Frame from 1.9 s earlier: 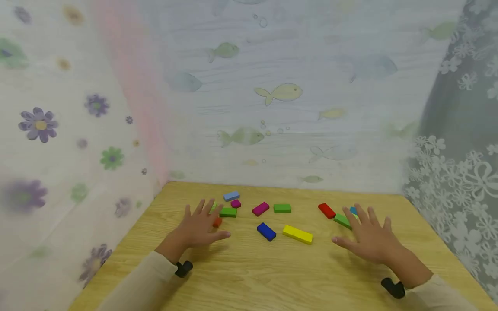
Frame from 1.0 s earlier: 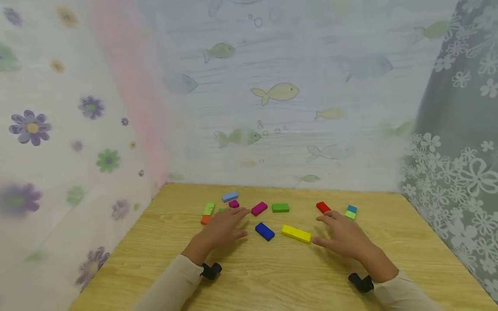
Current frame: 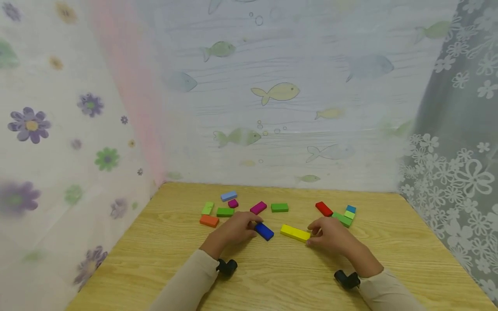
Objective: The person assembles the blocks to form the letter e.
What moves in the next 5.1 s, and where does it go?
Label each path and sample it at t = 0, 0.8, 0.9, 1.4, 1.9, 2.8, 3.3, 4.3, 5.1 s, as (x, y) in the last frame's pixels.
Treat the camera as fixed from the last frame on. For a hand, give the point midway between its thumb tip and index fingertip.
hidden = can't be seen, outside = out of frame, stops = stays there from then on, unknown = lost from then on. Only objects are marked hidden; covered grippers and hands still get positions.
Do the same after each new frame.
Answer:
dark blue block: (265, 232) (262, 238) (261, 239) (262, 242) (265, 245) stops
long yellow block: (296, 233) (295, 235) (295, 236) (293, 243) stops
left hand: (258, 228) (253, 239) (252, 241) (253, 243) (255, 246) stops
right hand: (304, 238) (304, 238) (304, 239) (302, 245) (299, 247) (299, 248) (299, 248) (298, 248) (311, 233)

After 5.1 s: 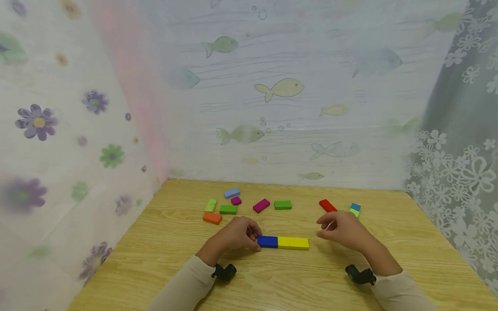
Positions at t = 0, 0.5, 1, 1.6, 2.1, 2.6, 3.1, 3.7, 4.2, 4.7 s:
green block: (346, 218) (346, 218) (346, 218) (345, 217) (345, 217) (345, 220) (347, 220) (343, 221) (330, 221) (320, 224)
right hand: (314, 230) (332, 220) (343, 219) (347, 222) (347, 224) (349, 225) (350, 225) (344, 225) (331, 226) (321, 230)

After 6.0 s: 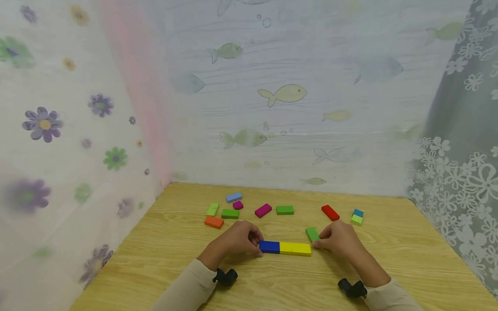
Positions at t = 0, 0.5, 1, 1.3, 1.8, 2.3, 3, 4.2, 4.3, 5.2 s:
right hand: (314, 242) (312, 243) (311, 242) (310, 242) (310, 243) (310, 242) (310, 243) (310, 232) (308, 229) (292, 208)

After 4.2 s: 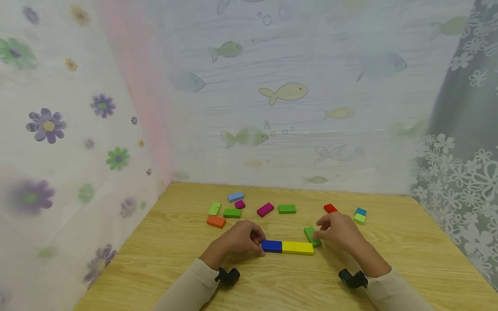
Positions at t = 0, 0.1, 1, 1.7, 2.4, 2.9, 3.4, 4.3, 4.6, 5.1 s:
green block: (287, 209) (287, 209) (287, 209) (287, 209) (289, 210) (297, 207) (299, 213) (297, 221) stops
right hand: (312, 231) (310, 227) (294, 207) (289, 210) (293, 212) (301, 211) (302, 219) (301, 225) stops

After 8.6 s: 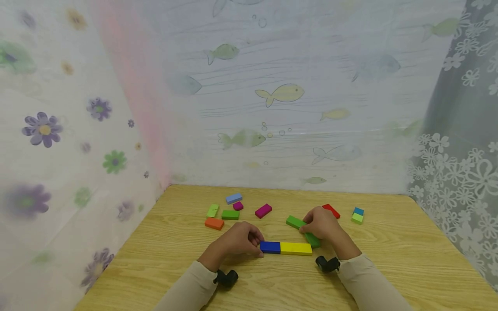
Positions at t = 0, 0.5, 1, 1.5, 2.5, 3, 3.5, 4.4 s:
red block: (332, 211) (332, 211) (332, 211) (332, 211) (330, 210) (330, 210) (321, 204) (297, 207)
right hand: (300, 227) (300, 227) (303, 221) (316, 206) (331, 214) (331, 215) (324, 209) (301, 209)

